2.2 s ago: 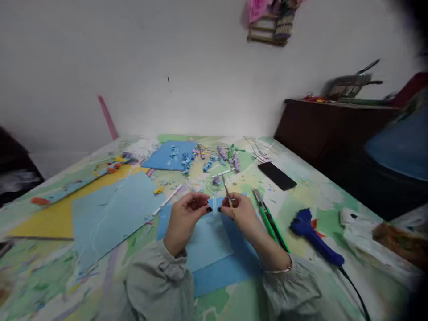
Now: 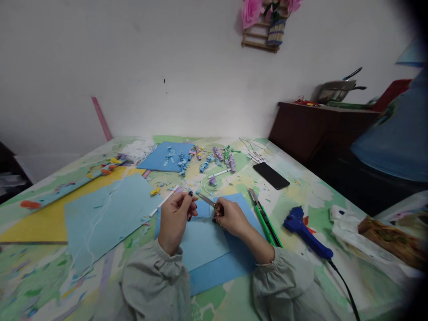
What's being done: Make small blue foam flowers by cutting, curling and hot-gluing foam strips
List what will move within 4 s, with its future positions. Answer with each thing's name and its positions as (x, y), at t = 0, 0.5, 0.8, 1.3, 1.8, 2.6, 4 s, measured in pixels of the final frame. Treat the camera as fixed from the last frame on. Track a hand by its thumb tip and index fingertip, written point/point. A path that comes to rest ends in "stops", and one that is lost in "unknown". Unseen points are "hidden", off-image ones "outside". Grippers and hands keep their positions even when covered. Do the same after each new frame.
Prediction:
gold-handled scissors: (213, 204) (229, 193) (227, 198) (228, 197) (228, 197) (211, 206) (211, 206)
small light blue foam piece: (193, 193) (212, 209) (212, 209) (213, 208) (211, 206) (196, 192) (200, 195)
left hand: (193, 195)/(196, 201) (215, 211)/(211, 217) (217, 212)/(215, 212) (216, 210)/(216, 212) (214, 207)/(215, 211) (198, 195)/(196, 194) (203, 199)/(202, 197)
right hand: (220, 218)/(217, 214) (215, 205)/(221, 199) (215, 207)/(220, 203) (214, 207)/(224, 203) (214, 206)/(223, 202) (201, 216)/(209, 214) (202, 214)/(211, 216)

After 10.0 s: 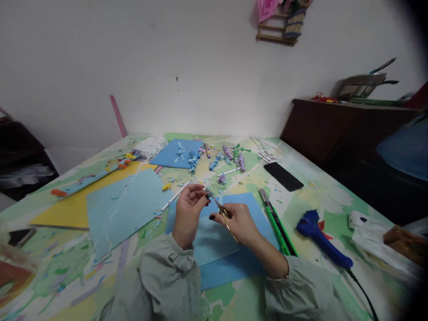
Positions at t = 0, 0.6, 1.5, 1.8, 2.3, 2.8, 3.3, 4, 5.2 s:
gold-handled scissors: (221, 209) (220, 209) (220, 209) (220, 209) (221, 209) (231, 200) (232, 200) (232, 202) (237, 196)
small light blue foam piece: (209, 193) (208, 192) (208, 192) (207, 191) (207, 191) (219, 201) (219, 204) (219, 199) (209, 201)
left hand: (209, 196)/(203, 188) (208, 196)/(201, 188) (208, 195)/(201, 187) (208, 194)/(200, 186) (207, 194)/(199, 186) (217, 201)/(213, 194) (218, 206)/(215, 197) (219, 203)/(214, 198) (207, 202)/(208, 200)
right hand: (209, 216)/(227, 223) (208, 217)/(226, 223) (208, 216)/(225, 224) (208, 217)/(225, 223) (209, 217)/(225, 224) (218, 204)/(222, 207) (219, 205)/(223, 208) (219, 203)/(222, 207) (227, 198)/(228, 203)

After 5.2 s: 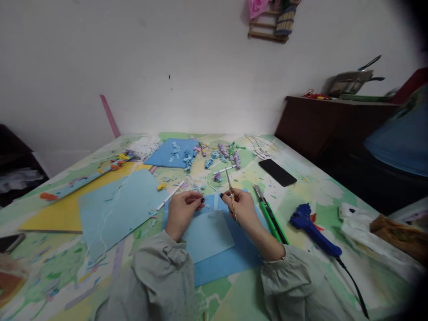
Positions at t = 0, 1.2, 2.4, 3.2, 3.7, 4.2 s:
gold-handled scissors: (231, 193) (233, 192) (256, 213) stops
light blue foam strip: (216, 202) (216, 202) (203, 190) (212, 191) stops
left hand: (202, 200)/(203, 198) (215, 212)/(215, 212) (209, 202)/(206, 203) (212, 202)/(214, 201) (216, 208)/(218, 199) (215, 206)/(216, 198)
right hand: (222, 195)/(223, 200) (232, 197)/(233, 193) (214, 209)/(211, 203) (214, 211)/(218, 207) (215, 213)/(223, 207) (215, 213)/(222, 206)

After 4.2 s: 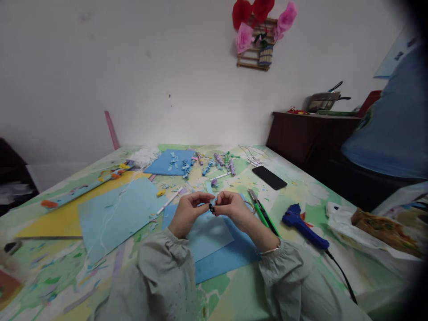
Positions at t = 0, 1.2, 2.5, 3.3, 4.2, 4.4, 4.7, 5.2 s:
gold-handled scissors: (249, 206) (249, 206) (249, 206) (226, 199) (225, 201) (218, 201) (222, 198) (216, 205)
light blue foam strip: (211, 192) (213, 196) (213, 191) (206, 187) (203, 185) (204, 180) (204, 176) (210, 184)
left hand: (213, 205)/(214, 198) (210, 204)/(212, 195) (209, 207)/(212, 192) (208, 199)/(205, 199) (199, 193)/(197, 191) (198, 193)/(196, 190) (197, 192)/(195, 189) (203, 194)/(200, 192)
right hand: (212, 210)/(219, 205) (212, 208)/(219, 205) (217, 206)/(215, 206) (230, 197)/(225, 195) (226, 207)/(227, 204) (218, 206)/(220, 201) (214, 197)/(220, 207) (208, 210)/(217, 216)

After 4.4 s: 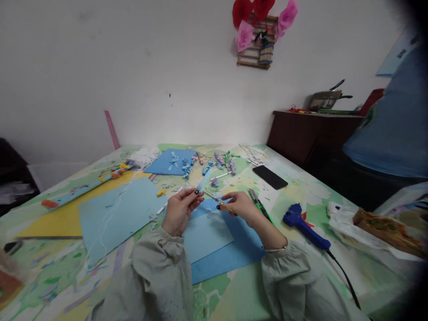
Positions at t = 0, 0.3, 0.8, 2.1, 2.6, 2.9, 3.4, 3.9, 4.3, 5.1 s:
light blue foam strip: (205, 179) (204, 176) (210, 184) (205, 211) stops
small folded light blue foam piece: hidden hidden hidden (200, 193) (210, 199) (211, 202) (216, 203) (216, 206) (202, 192) (202, 192)
left hand: (198, 193)/(197, 189) (197, 192)/(195, 189) (203, 194)/(200, 191) (203, 194)/(200, 193) (209, 200)/(205, 197) (210, 205)/(212, 206) (217, 203)/(217, 205) (218, 208)/(216, 209) (204, 193)/(201, 193) (205, 194)/(204, 194)
right hand: (219, 206)/(221, 201) (215, 197)/(220, 206) (208, 210)/(218, 216) (207, 210)/(218, 216) (214, 200)/(215, 199) (212, 201)/(218, 207) (217, 205)/(218, 207) (218, 204)/(219, 206) (214, 209)/(222, 213) (213, 208)/(220, 215)

